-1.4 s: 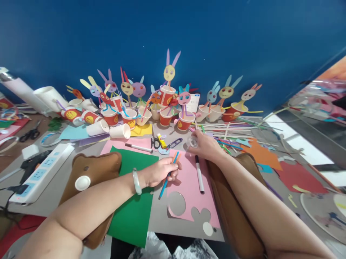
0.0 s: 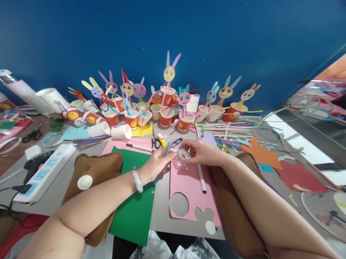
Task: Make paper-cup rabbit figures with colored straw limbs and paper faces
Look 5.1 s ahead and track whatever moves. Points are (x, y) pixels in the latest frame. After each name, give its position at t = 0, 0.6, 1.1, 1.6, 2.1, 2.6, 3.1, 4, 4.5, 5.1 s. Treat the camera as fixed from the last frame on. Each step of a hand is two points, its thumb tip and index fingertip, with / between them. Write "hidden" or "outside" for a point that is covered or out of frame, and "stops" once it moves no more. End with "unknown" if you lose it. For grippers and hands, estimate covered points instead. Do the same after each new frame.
bunch of blue and orange straws: (162, 163) (160, 160) (155, 152) (159, 157) (158, 155) (157, 154) (158, 154) (155, 152) stops
roll of clear tape: (183, 155) (178, 150) (166, 138) (177, 146) (177, 143) (176, 141) (176, 152) (182, 138) (175, 148) (179, 143)
white marker with black cap: (202, 177) (202, 177) (201, 178) (187, 172) stops
left hand: (180, 151)/(173, 156) (177, 149)/(166, 155) (166, 137)/(157, 146) (175, 144)/(166, 151) (176, 148)/(171, 151) (173, 145)/(168, 149) (173, 143)/(164, 148) (168, 140)/(161, 145) (168, 142)/(165, 149) (168, 142)/(163, 146)
right hand: (183, 163)/(181, 152) (187, 153)/(189, 148) (193, 162)/(190, 161) (175, 145)/(174, 142) (178, 139)/(183, 142) (178, 139)/(182, 143) (181, 140)/(176, 135) (180, 140)/(187, 138) (175, 150)/(176, 144) (183, 143)/(183, 137)

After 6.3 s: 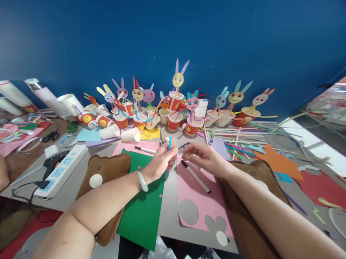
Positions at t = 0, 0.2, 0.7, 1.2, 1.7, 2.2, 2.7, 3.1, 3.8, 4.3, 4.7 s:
bunch of blue and orange straws: (168, 158) (168, 158) (170, 159) (171, 161) (172, 165) (175, 166) (175, 167) (176, 168) (173, 166) stops
roll of clear tape: (195, 161) (199, 162) (202, 158) (202, 160) (202, 161) (202, 158) (199, 155) (199, 156) (200, 154) hidden hidden
left hand: (181, 146)/(173, 152) (182, 147)/(174, 152) (178, 144)/(179, 150) (180, 146)/(181, 151) (184, 152)/(183, 152) (186, 156)/(187, 158) (186, 155)/(186, 157) (186, 155)/(184, 158) (184, 151)/(184, 156) (185, 153)/(184, 159) (186, 154)/(183, 163)
right hand: (184, 155)/(182, 151) (185, 150)/(187, 154) (191, 141)/(194, 147) (192, 144)/(194, 148) (190, 146)/(194, 151) (192, 144)/(195, 147) (191, 149)/(191, 152) (187, 155)/(187, 157) (188, 149)/(189, 153) (183, 150)/(192, 156) (182, 152)/(191, 157)

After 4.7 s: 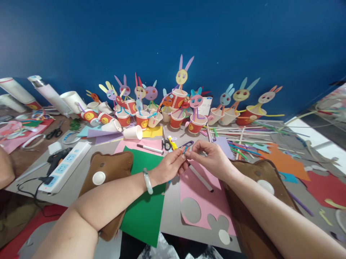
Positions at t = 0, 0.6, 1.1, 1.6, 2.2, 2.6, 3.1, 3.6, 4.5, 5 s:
bunch of blue and orange straws: (177, 163) (178, 163) (179, 162) (179, 162) (181, 167) (185, 175) (185, 171) (182, 161) (179, 155) (175, 151)
roll of clear tape: hidden hidden hidden (204, 153) (212, 170) (221, 187) (203, 178) (198, 168) (189, 155) (191, 157)
left hand: (189, 153)/(186, 161) (190, 153)/(188, 161) (190, 153)/(187, 162) (191, 152)/(189, 161) (193, 157)/(192, 165) (199, 170)/(199, 181) (198, 166)/(198, 178) (193, 155)/(190, 157) (188, 149)/(183, 152) (183, 145)/(178, 148)
right hand: (186, 151)/(195, 156) (184, 150)/(194, 155) (185, 150)/(191, 154) (185, 150)/(190, 150) (193, 159)/(185, 144) (200, 173)/(189, 162) (198, 168)/(187, 160) (192, 155)/(184, 152) (188, 156)/(189, 143) (187, 154)/(190, 156)

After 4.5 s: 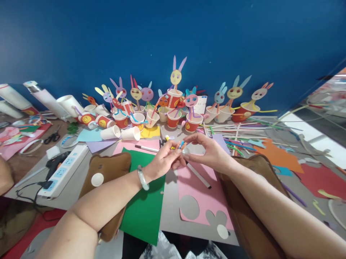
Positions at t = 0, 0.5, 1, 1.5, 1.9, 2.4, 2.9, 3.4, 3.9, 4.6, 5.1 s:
bunch of blue and orange straws: (175, 154) (171, 150) (176, 154) (178, 154) (178, 154) (179, 158) (180, 166) (180, 164) (181, 164) (179, 161) (176, 156)
roll of clear tape: (185, 153) (187, 155) (186, 149) (185, 144) (186, 151) (187, 162) (191, 169) (189, 169) (191, 169) (187, 165) (185, 158)
left hand: (183, 147)/(179, 151) (178, 143)/(174, 146) (183, 149)/(180, 152) (185, 150)/(181, 154) (185, 151)/(182, 155) (187, 153)/(182, 157) (194, 162)/(186, 165) (193, 162)/(185, 165) (192, 160)/(185, 164) (189, 157)/(186, 157) (186, 150)/(182, 151)
right hand: (184, 154)/(185, 142) (183, 153)/(187, 154) (179, 152)/(176, 152) (184, 146)/(185, 146) (184, 146)/(183, 144) (193, 144)/(190, 139) (188, 154)/(192, 159) (184, 154)/(191, 154) (186, 153)/(188, 158) (186, 146)/(189, 155) (188, 146)/(195, 152)

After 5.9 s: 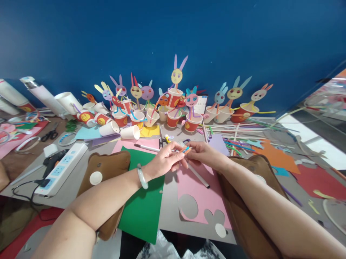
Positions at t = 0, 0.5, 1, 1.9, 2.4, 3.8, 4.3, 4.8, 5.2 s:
bunch of blue and orange straws: (178, 156) (182, 163) (182, 163) (183, 166) (182, 167) (171, 152) (171, 148) stops
left hand: (188, 152)/(184, 153) (194, 161)/(186, 162) (193, 161)/(185, 162) (193, 164)/(189, 169) (193, 165)/(191, 166) (186, 149)/(181, 150) (179, 143)/(176, 145) stops
right hand: (182, 155)/(183, 155) (183, 154)/(182, 149) (184, 151)/(180, 146) (185, 155)/(181, 148) (186, 156)/(181, 151) (183, 164)/(185, 155) (181, 159)/(182, 156) (180, 156)/(184, 156) (185, 145)/(183, 152)

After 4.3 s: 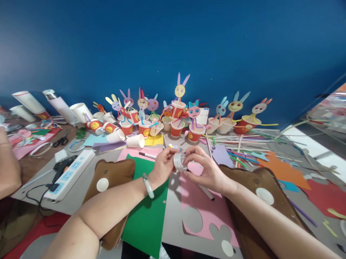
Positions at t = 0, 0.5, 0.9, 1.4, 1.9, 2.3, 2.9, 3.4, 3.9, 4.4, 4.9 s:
bunch of blue and orange straws: (175, 158) (177, 156) (176, 158) (176, 162) (176, 170) (176, 170) (178, 169) (176, 176) (173, 179) (171, 174) (177, 172)
roll of clear tape: (180, 161) (184, 160) (187, 156) (187, 157) (191, 159) (189, 159) (192, 155) (187, 158) (184, 163) (182, 158) (184, 153)
left hand: (182, 153)/(179, 155) (182, 151)/(180, 154) (182, 152)/(181, 154) (185, 155)/(183, 156) (184, 155)/(184, 157) (181, 152)/(181, 156) (180, 151)/(180, 156) (182, 153)/(179, 158) (181, 155)/(178, 160) (175, 149)/(175, 153) (174, 147)/(177, 148)
right hand: (185, 169)/(185, 166) (183, 166)/(187, 166) (189, 155)/(187, 162) (186, 158)/(188, 162) (184, 161)/(186, 154) (184, 162)/(187, 156) (186, 154)/(194, 159) (185, 154)/(188, 159) (190, 162)/(182, 156) (195, 156)/(191, 154) (184, 157)/(186, 151)

